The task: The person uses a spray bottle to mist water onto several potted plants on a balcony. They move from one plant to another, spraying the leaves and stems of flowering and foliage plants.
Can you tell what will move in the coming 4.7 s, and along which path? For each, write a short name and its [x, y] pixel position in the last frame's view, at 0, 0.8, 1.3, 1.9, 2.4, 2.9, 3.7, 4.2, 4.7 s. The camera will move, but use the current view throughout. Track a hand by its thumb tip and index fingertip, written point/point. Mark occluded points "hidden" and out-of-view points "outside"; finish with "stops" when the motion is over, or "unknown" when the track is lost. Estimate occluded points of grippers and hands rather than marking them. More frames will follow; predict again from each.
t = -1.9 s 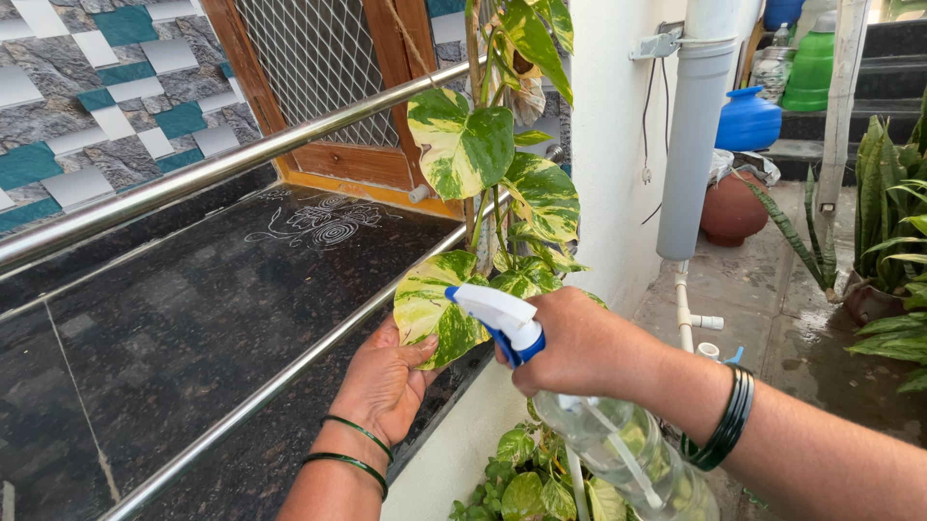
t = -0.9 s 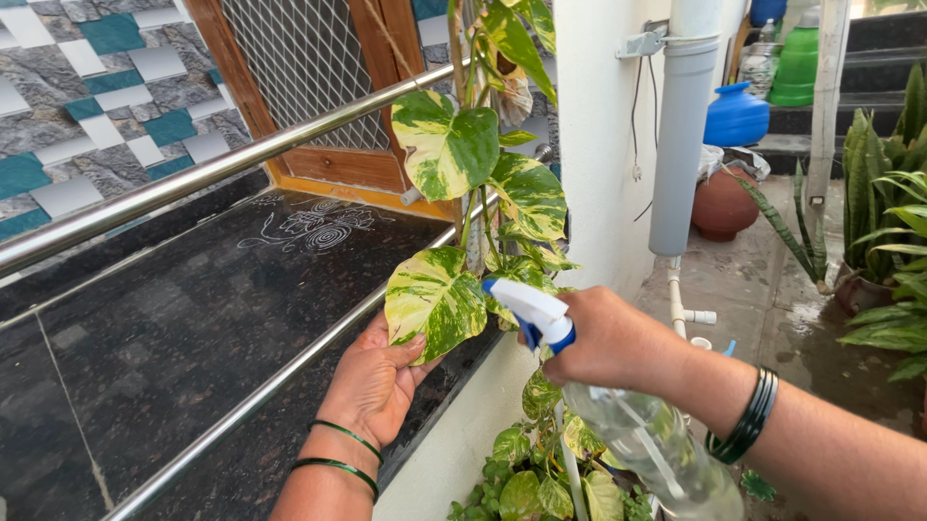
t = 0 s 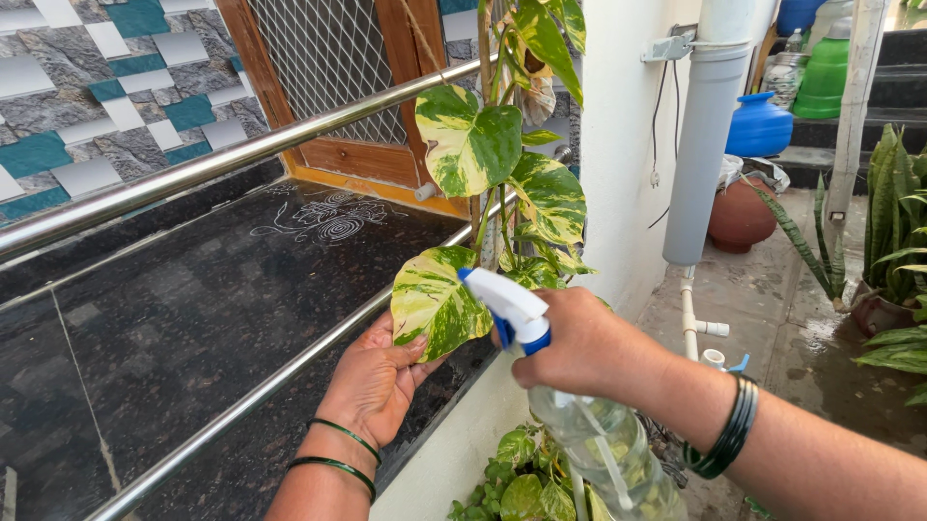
clear spray bottle with white and blue trigger: [579, 417] [592, 444] [598, 404] [599, 430] [648, 332] [655, 334] [635, 311] [632, 285] [605, 299]
left hand: [426, 339]/[428, 301] [422, 337]/[425, 297] [424, 334]/[429, 297] [432, 327]/[441, 295] [452, 259]/[400, 197] [499, 235]/[474, 171] [496, 262]/[473, 204] [501, 268]/[479, 210] [500, 271]/[480, 211]
right hand: [516, 373]/[512, 353] [532, 399]/[533, 383] [538, 363]/[525, 332] [542, 396]/[543, 370] [593, 288]/[594, 241] [595, 290]/[597, 259] [580, 266]/[593, 248] [584, 242]/[590, 227] [557, 260]/[574, 245]

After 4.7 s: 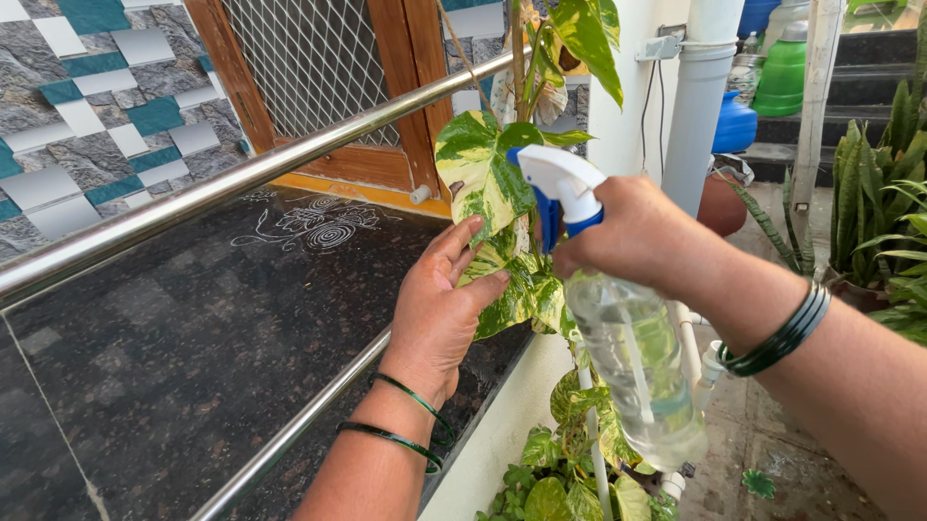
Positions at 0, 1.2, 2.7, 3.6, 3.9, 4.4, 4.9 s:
clear spray bottle with white and blue trigger: [614, 307] [647, 368] [682, 361] [708, 373] [687, 367] [712, 415] [717, 454]
left hand: [507, 280]/[482, 219] [502, 284]/[480, 224] [609, 295]/[568, 241] [601, 317]/[566, 260] [593, 324]/[562, 265] [602, 326]/[578, 266] [608, 338]/[585, 275]
right hand: [564, 268]/[580, 252] [583, 320]/[589, 299] [627, 309]/[629, 286] [649, 314]/[650, 292] [628, 314]/[635, 295] [652, 360]/[653, 333] [657, 395]/[655, 359]

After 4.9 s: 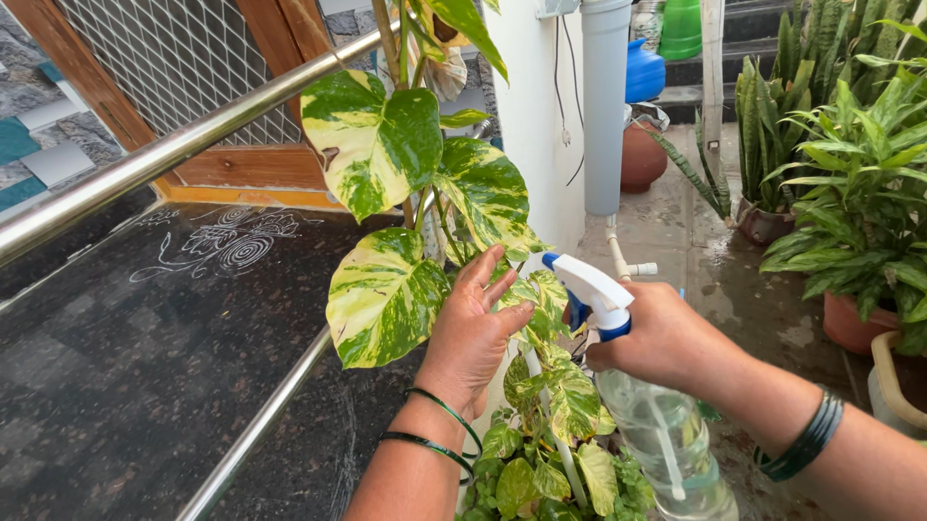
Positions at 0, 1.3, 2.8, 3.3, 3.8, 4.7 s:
clear spray bottle with white and blue trigger: [645, 402] [633, 437] outside hidden hidden hidden
left hand: [530, 310]/[502, 246] [488, 307]/[493, 306] outside unknown
right hand: [585, 357]/[580, 321] [579, 397]/[566, 355] outside/[444, 471] unknown

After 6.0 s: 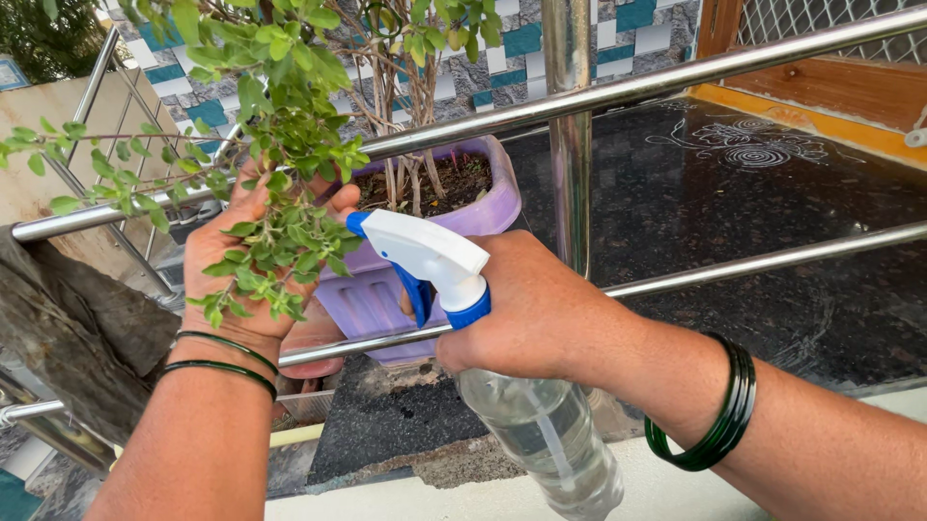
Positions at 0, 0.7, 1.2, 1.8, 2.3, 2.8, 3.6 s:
clear spray bottle with white and blue trigger: [510, 388] [501, 399] [497, 435] [494, 457] [504, 425] [509, 508] [548, 459]
left hand: [262, 180]/[280, 140] [220, 197]/[267, 174] [192, 185]/[243, 175] [309, 197]/[296, 139] [317, 199]/[308, 149] [296, 223]/[289, 180] [298, 224]/[291, 185]
right hand: [443, 358]/[424, 304] [433, 367]/[425, 321] [430, 397]/[407, 340] [433, 413]/[414, 344] [423, 383]/[414, 334] [440, 468]/[414, 412] [483, 417]/[459, 350]

